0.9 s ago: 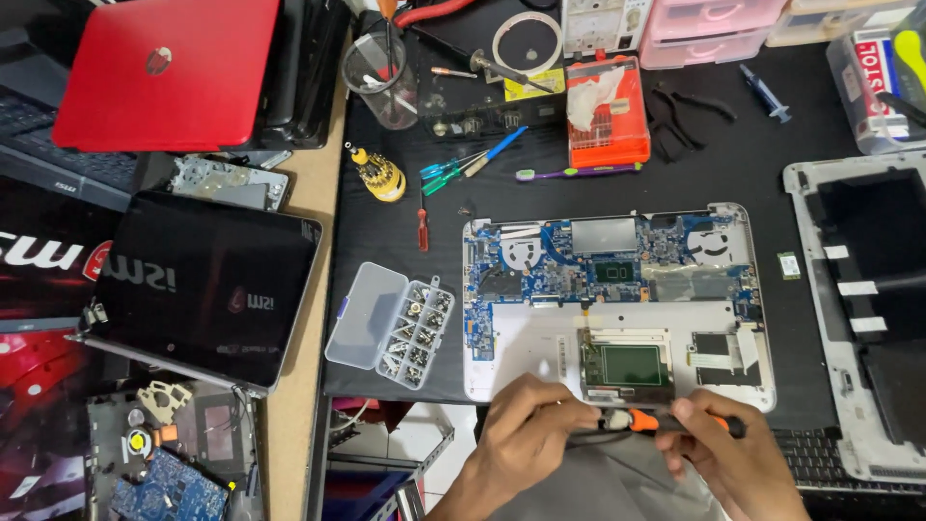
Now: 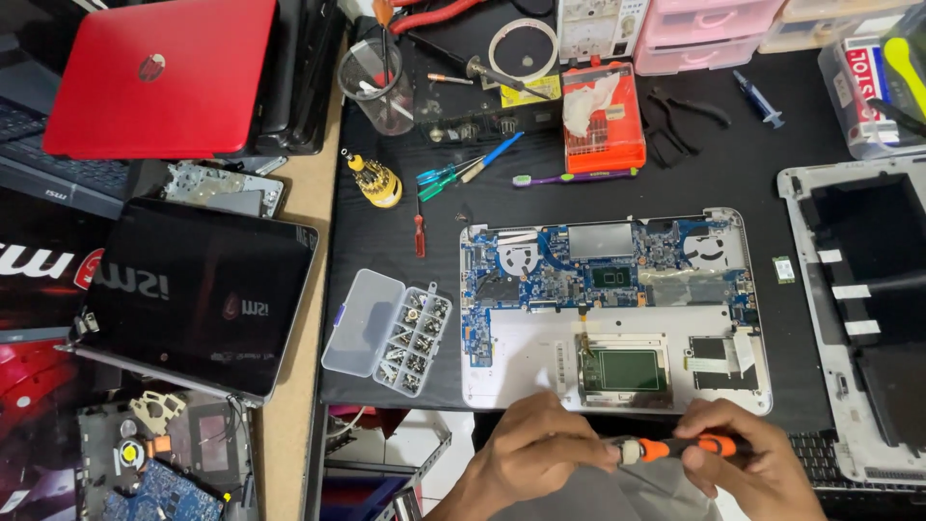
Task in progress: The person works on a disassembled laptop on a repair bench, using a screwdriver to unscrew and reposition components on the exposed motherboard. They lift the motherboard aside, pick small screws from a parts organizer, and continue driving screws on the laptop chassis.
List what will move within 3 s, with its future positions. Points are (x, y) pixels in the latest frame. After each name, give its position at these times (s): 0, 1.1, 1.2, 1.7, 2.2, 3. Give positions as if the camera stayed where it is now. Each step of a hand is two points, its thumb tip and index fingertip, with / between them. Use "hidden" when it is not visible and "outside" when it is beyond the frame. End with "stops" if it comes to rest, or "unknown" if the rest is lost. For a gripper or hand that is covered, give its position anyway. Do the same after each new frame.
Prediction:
orange and black screwdriver: (666, 449) (652, 469) (651, 469) (671, 479) (710, 450) (871, 231)
left hand: (595, 437)/(614, 452) (613, 468)/(615, 472) (609, 460)/(618, 467) (623, 476)/(645, 499) (654, 471)/(671, 418) (700, 267)/(704, 210)
right hand: (685, 446)/(682, 438) (669, 463)/(647, 443) (666, 479)/(662, 453) (673, 488)/(659, 462) (718, 468)/(712, 447) (907, 226)/(893, 224)

